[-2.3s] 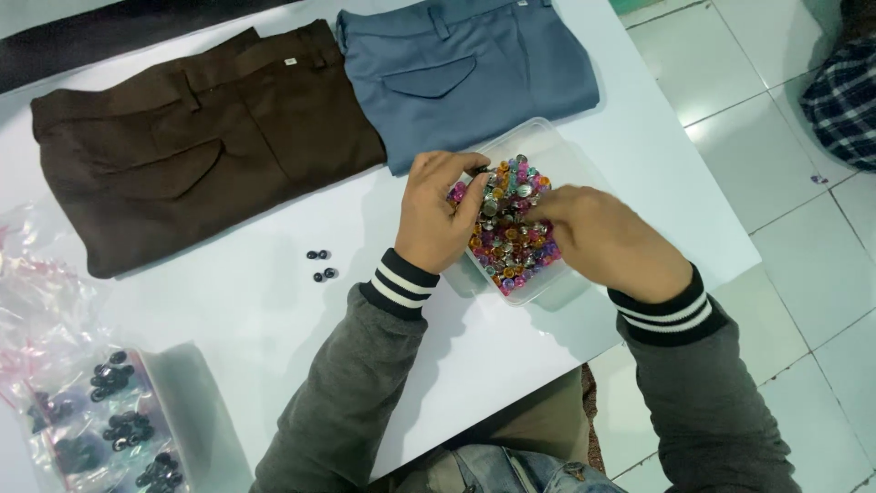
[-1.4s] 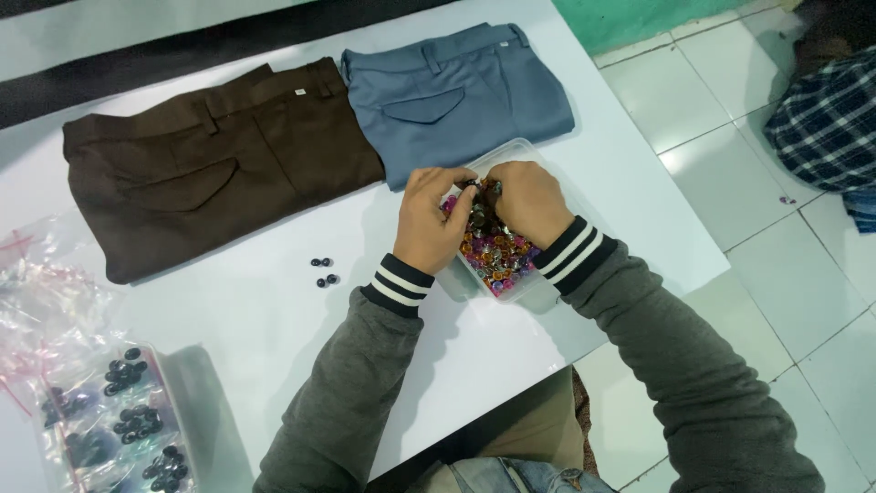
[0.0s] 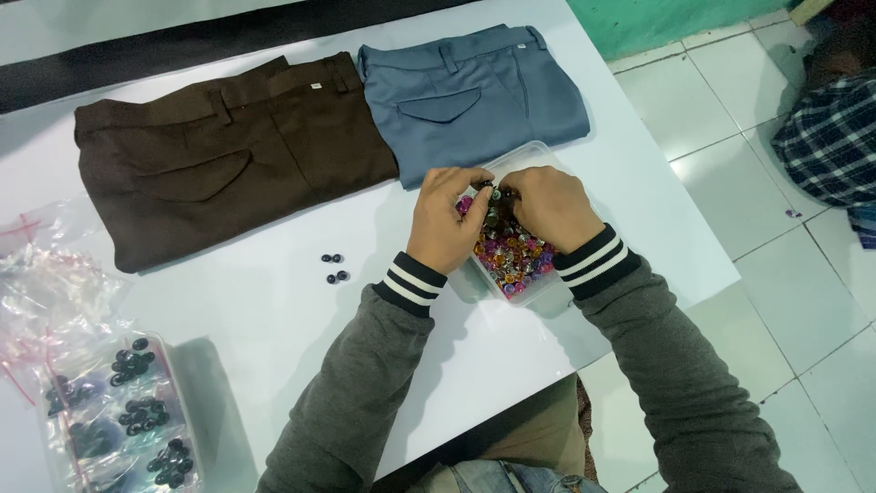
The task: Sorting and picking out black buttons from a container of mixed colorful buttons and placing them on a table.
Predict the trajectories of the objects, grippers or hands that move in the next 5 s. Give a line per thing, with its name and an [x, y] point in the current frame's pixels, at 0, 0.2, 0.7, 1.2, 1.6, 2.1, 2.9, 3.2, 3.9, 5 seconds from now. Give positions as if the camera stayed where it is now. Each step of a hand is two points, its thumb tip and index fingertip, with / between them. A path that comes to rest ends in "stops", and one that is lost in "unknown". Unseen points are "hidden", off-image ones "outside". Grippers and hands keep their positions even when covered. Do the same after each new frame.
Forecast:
small black button: [482, 185] [481, 185] [480, 183] [496, 209] [380, 294] [331, 302] [338, 308] [338, 302] [334, 297] [333, 291]
small black button: hidden hidden hidden [507, 206] [416, 289] [343, 293] stops
left hand: [489, 186]/[495, 177] [487, 188]/[492, 178] [486, 189]/[491, 178] [494, 210]/[502, 198] [392, 295]/[388, 282] [335, 304]/[334, 296] [318, 306]/[317, 281] [336, 309]/[333, 302] [319, 305]/[319, 292] [329, 307]/[328, 299]
right hand: [521, 201]/[508, 186] [527, 203]/[508, 184] [521, 199]/[512, 184] [511, 218]/[506, 201] [411, 308]/[405, 297] [345, 304]/[339, 295] [357, 309]/[354, 291] [357, 310]/[350, 299] [362, 300]/[352, 297] [356, 304]/[350, 299]

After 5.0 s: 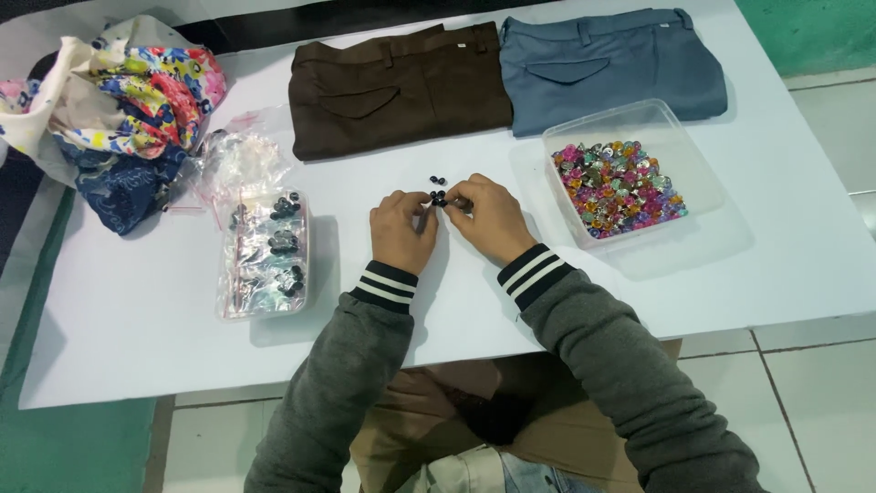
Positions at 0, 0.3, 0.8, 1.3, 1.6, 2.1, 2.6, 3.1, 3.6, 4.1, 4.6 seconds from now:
left hand: [429, 211]/[430, 204] [430, 211]/[422, 220] [462, 211]/[466, 211] [572, 169]/[603, 154] [565, 169]/[597, 151] [568, 162]/[592, 136] [567, 164]/[592, 138] [569, 167]/[588, 142] [569, 164]/[594, 141] [574, 176]/[579, 168] [590, 196]/[598, 200]
right hand: [451, 207]/[447, 203] [450, 217]/[459, 218] [593, 185]/[594, 209] [636, 153]/[659, 190] [651, 106]/[619, 137] [640, 117]/[641, 159] [641, 132]/[639, 111] [653, 106]/[638, 71] [645, 132]/[618, 126] [674, 121]/[643, 118] [672, 117]/[639, 103]

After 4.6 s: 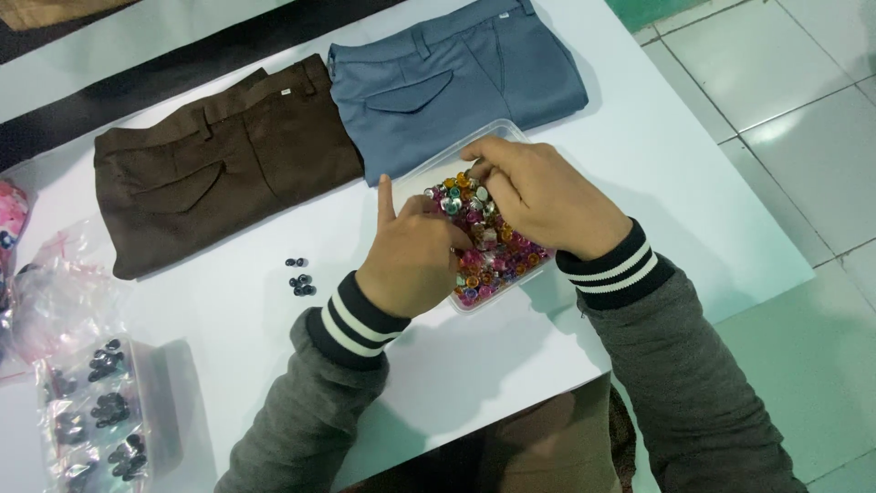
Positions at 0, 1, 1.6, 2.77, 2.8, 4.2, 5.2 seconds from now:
left hand: [452, 256]/[468, 253] [410, 222]/[429, 231] [421, 244]/[436, 251] [453, 206]/[460, 218] [458, 206]/[463, 219] [425, 195]/[429, 195] [412, 184]/[414, 171]
right hand: [495, 171]/[462, 154] [494, 189]/[467, 190] [472, 216]/[455, 225] [542, 109]/[527, 90] [541, 110]/[525, 92] [490, 176]/[470, 179] [465, 222]/[459, 222]

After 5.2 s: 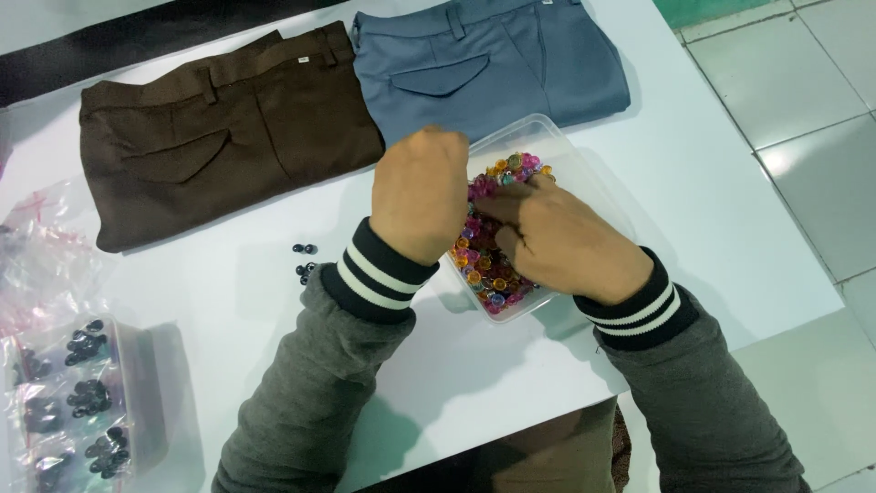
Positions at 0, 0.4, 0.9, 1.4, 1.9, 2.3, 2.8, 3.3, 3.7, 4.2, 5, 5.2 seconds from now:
left hand: [444, 179]/[448, 164] [440, 227]/[450, 219] [449, 202]/[475, 196] [451, 200]/[473, 192] [469, 233]/[477, 224] [452, 219]/[464, 244] [442, 209]/[449, 211] [463, 212]/[476, 205] [459, 215]/[473, 201] [456, 210]/[470, 203] [420, 194]/[441, 183] [429, 186]/[443, 183]
right hand: [508, 228]/[496, 225] [565, 195]/[528, 204] [515, 251]/[559, 285] [549, 179]/[509, 167] [552, 185]/[533, 184] [544, 211]/[491, 155] [529, 239]/[518, 259] [486, 298]/[495, 278] [485, 258]/[490, 233] [539, 156]/[522, 179] [530, 216]/[516, 200] [503, 224]/[486, 216]

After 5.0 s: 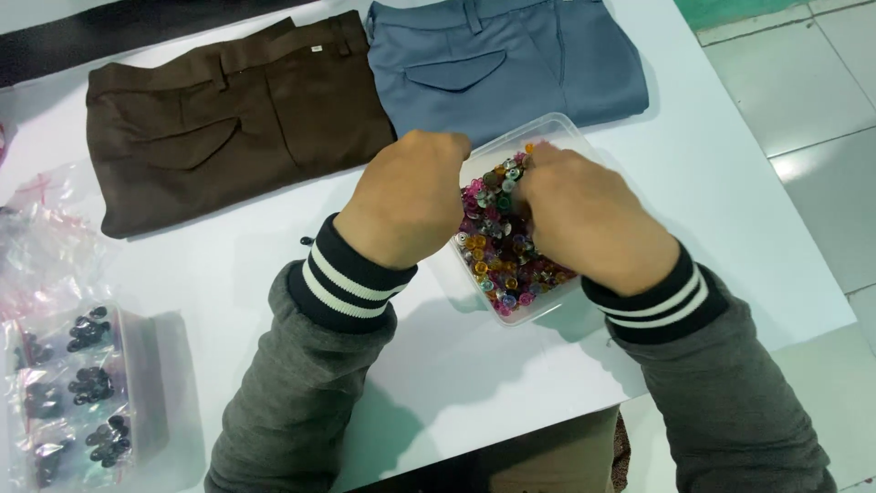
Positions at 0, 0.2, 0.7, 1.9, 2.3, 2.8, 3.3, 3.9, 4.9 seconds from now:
left hand: [432, 191]/[454, 180] [442, 183]/[455, 180] [479, 199]/[489, 201] [478, 213]/[469, 216] [530, 157]/[527, 172] [485, 173]/[487, 167] [496, 237]/[501, 227] [466, 214]/[470, 197] [464, 213]/[465, 200]
right hand: [542, 217]/[529, 200] [515, 224]/[498, 216] [562, 203]/[535, 187] [556, 197]/[546, 193] [536, 164]/[538, 163] [553, 200]/[536, 195] [587, 166]/[569, 174] [515, 217]/[504, 198] [539, 185]/[526, 183]

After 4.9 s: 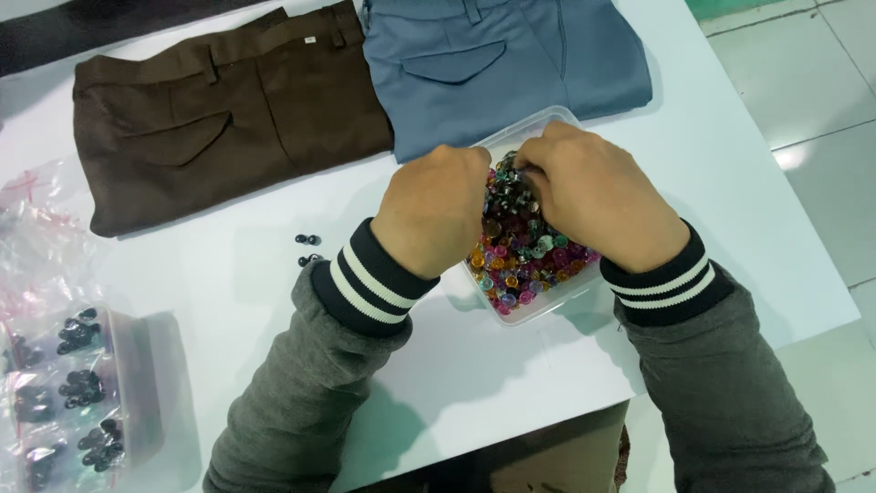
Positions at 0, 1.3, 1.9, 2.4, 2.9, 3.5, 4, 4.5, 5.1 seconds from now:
small black button: hidden hidden [395, 282] [320, 281] stops
left hand: [462, 205]/[464, 192] [474, 178]/[478, 174] [380, 308]/[375, 295] [311, 301]/[309, 289] [302, 308]/[299, 288] [287, 304]/[284, 264] [294, 273]/[290, 243] [293, 283]/[286, 255] [288, 481]/[269, 437]
right hand: [539, 176]/[526, 174] [533, 156]/[537, 150] [469, 256]/[462, 231] [314, 306]/[328, 295] [315, 308]/[314, 295] [327, 300]/[302, 269] [320, 268]/[304, 246] [341, 264]/[327, 241] [363, 253]/[355, 240]

